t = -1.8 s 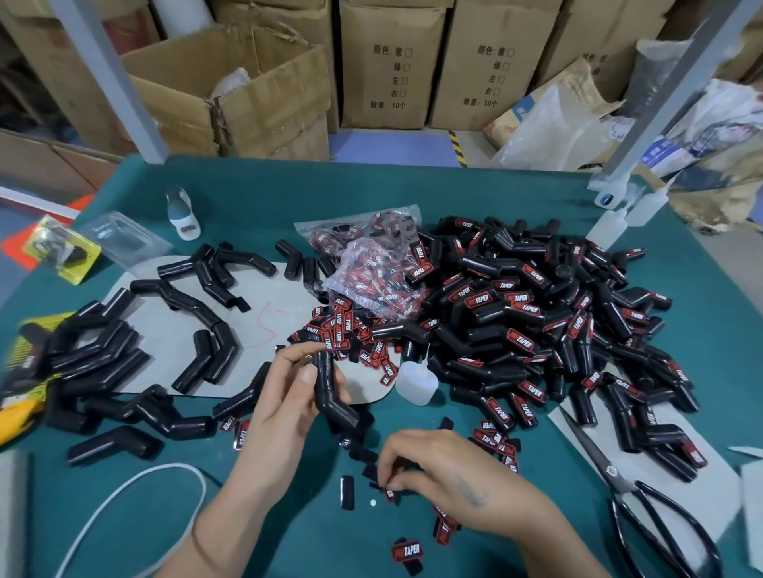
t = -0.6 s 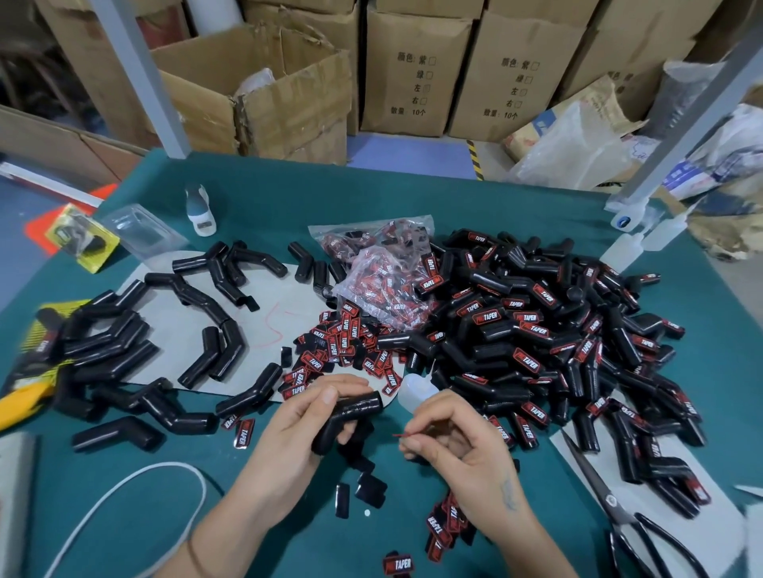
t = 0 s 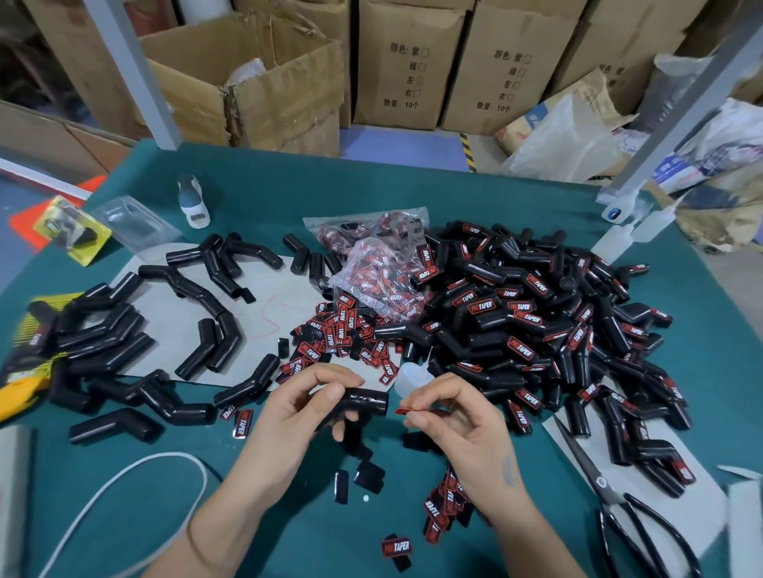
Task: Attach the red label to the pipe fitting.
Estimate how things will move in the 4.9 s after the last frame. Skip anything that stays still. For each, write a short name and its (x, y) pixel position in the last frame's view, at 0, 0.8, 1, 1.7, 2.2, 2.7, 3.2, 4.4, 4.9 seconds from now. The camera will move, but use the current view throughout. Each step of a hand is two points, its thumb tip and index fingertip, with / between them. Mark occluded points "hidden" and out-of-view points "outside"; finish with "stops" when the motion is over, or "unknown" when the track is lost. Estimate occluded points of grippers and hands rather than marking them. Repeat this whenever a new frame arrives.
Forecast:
red ProTaper label: (408, 411) (414, 409) (410, 410) (389, 423) (389, 427) (388, 425) (387, 425) (387, 423) (383, 419)
left hand: (344, 385)/(354, 388) (365, 410)/(368, 387) (356, 406)/(359, 370) (353, 417)/(358, 378) (357, 420)/(362, 376) (361, 422)/(361, 379) (362, 420)/(361, 378) (366, 421)/(363, 377) (366, 423)/(359, 384)
right hand: (411, 411)/(416, 405) (417, 412)/(424, 410) (409, 411)/(417, 410) (391, 423)/(398, 420) (390, 425)/(395, 423) (389, 423)/(394, 419) (387, 419)/(397, 418) stops

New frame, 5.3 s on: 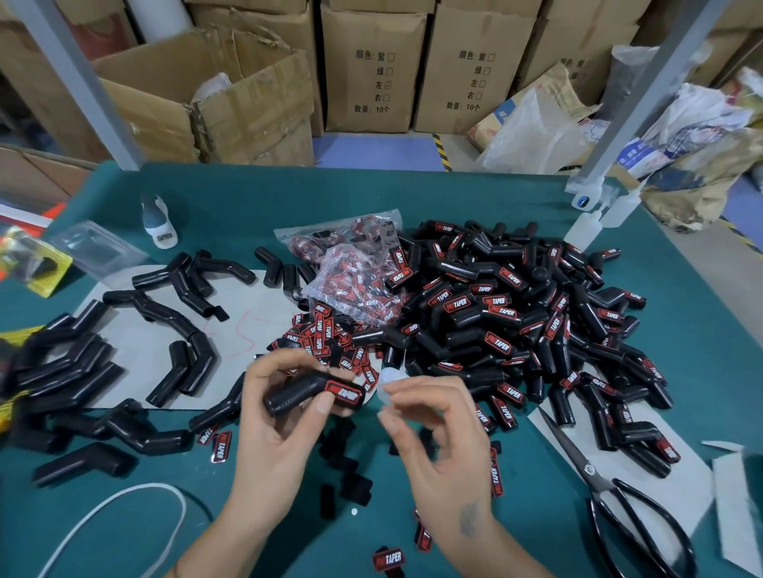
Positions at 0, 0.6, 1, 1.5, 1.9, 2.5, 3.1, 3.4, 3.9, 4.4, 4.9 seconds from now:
black angled pipe fitting: (311, 385) (319, 372) (302, 365) (303, 364) (302, 369) (324, 382) (335, 387) (333, 385) (329, 385) (333, 385) (338, 390)
red ProTaper label: (342, 392) (345, 375) (325, 368) (326, 367) (326, 371) (349, 389) (359, 394) (355, 391) (354, 390) (357, 390) (362, 394)
small white glue bottle: (392, 381) (392, 381) (396, 386) (390, 357) (350, 364) (344, 361) stops
left hand: (326, 388)/(300, 354) (326, 370)/(303, 337) (309, 370)/(291, 336) (312, 363)/(292, 332) (313, 370)/(289, 336) (335, 383)/(316, 353) (344, 395)/(327, 363) (341, 392)/(326, 360) (339, 392)/(327, 361) (342, 390)/(328, 358) (344, 397)/(330, 364)
right hand: (391, 407)/(394, 393) (377, 385)/(375, 393) (383, 399)/(400, 377) (380, 365)/(394, 352) (341, 377)/(342, 344) (382, 381)/(370, 404) (357, 401)/(352, 401) (369, 388)/(356, 396) (378, 379)/(368, 419) (367, 390)/(355, 394) (361, 396)/(354, 397)

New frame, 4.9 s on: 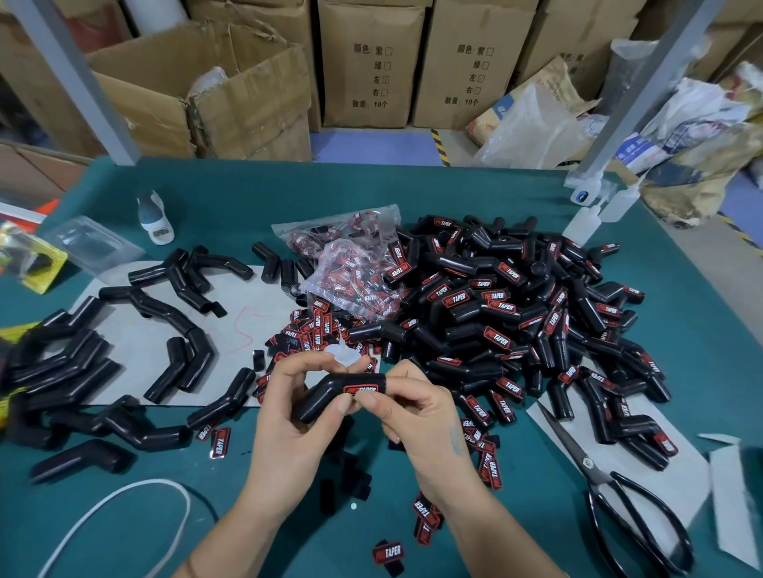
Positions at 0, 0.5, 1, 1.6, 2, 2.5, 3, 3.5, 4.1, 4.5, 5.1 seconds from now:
left hand: (343, 392)/(328, 359) (351, 394)/(340, 361) (346, 391)/(356, 368) (349, 395)/(359, 371) (354, 394)/(358, 373) (348, 395)/(355, 372) (345, 392)/(350, 369) (345, 391)/(345, 376) stops
right hand: (359, 391)/(352, 392) (356, 396)/(353, 384) (359, 398)/(355, 391) (359, 393)/(351, 396) (360, 388)/(354, 397) (362, 388)/(352, 392) (365, 389)/(351, 393) (359, 393)/(346, 400) (361, 392)/(347, 406) (361, 391)/(348, 407) (367, 375)/(362, 419)

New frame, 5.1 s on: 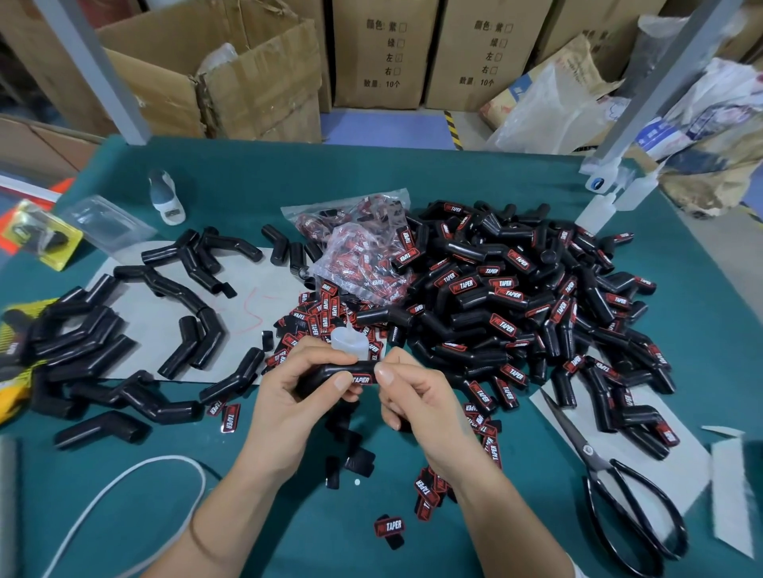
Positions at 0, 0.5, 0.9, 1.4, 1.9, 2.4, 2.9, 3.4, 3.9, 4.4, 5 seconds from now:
right hand: (373, 358)/(368, 399) (361, 370)/(358, 393) (362, 365)/(364, 401) (368, 364)/(374, 407) (372, 367)/(367, 398) (373, 369)/(387, 411) (371, 371)/(375, 413) (373, 370)/(383, 413) (373, 369)/(381, 406) (371, 373)/(355, 391) (371, 366)/(352, 377)

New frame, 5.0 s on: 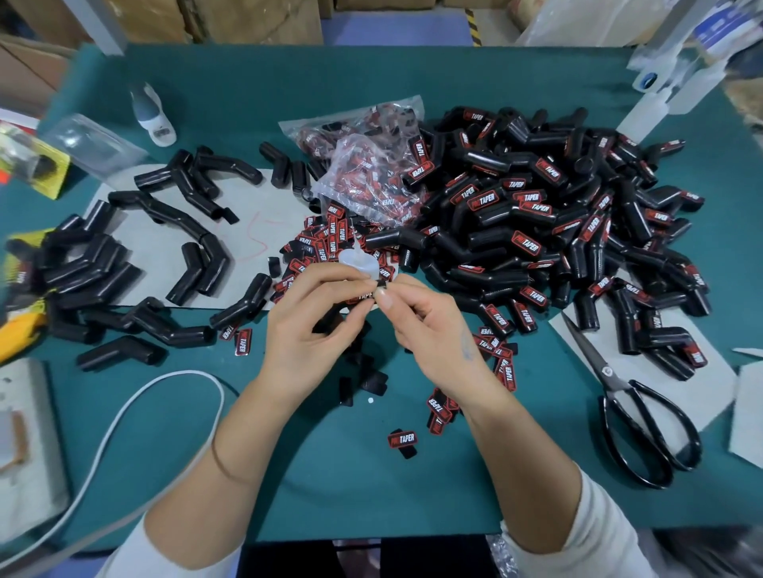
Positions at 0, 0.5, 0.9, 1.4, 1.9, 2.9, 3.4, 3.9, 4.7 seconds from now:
right hand: (381, 286)/(361, 296) (390, 286)/(379, 321) (385, 290)/(365, 302) (385, 285)/(362, 296) (381, 288)/(364, 304) (383, 283)/(383, 315) (385, 280)/(375, 307) (384, 278)/(382, 313) (385, 282)/(384, 316)

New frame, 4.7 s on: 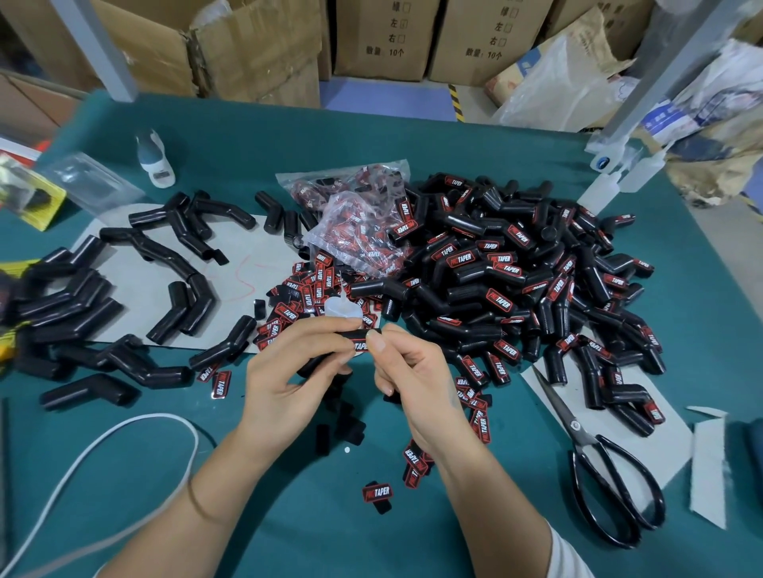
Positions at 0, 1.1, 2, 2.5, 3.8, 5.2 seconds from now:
left hand: (344, 349)/(355, 346) (349, 349)/(354, 339) (347, 343)/(359, 330) (343, 339)/(351, 318) (341, 336)/(351, 316) (344, 341)/(362, 314)
right hand: (370, 333)/(367, 367) (371, 338)/(381, 380) (361, 346)/(342, 350) (361, 345)/(356, 361) (362, 346)/(369, 370) (367, 344)/(348, 347)

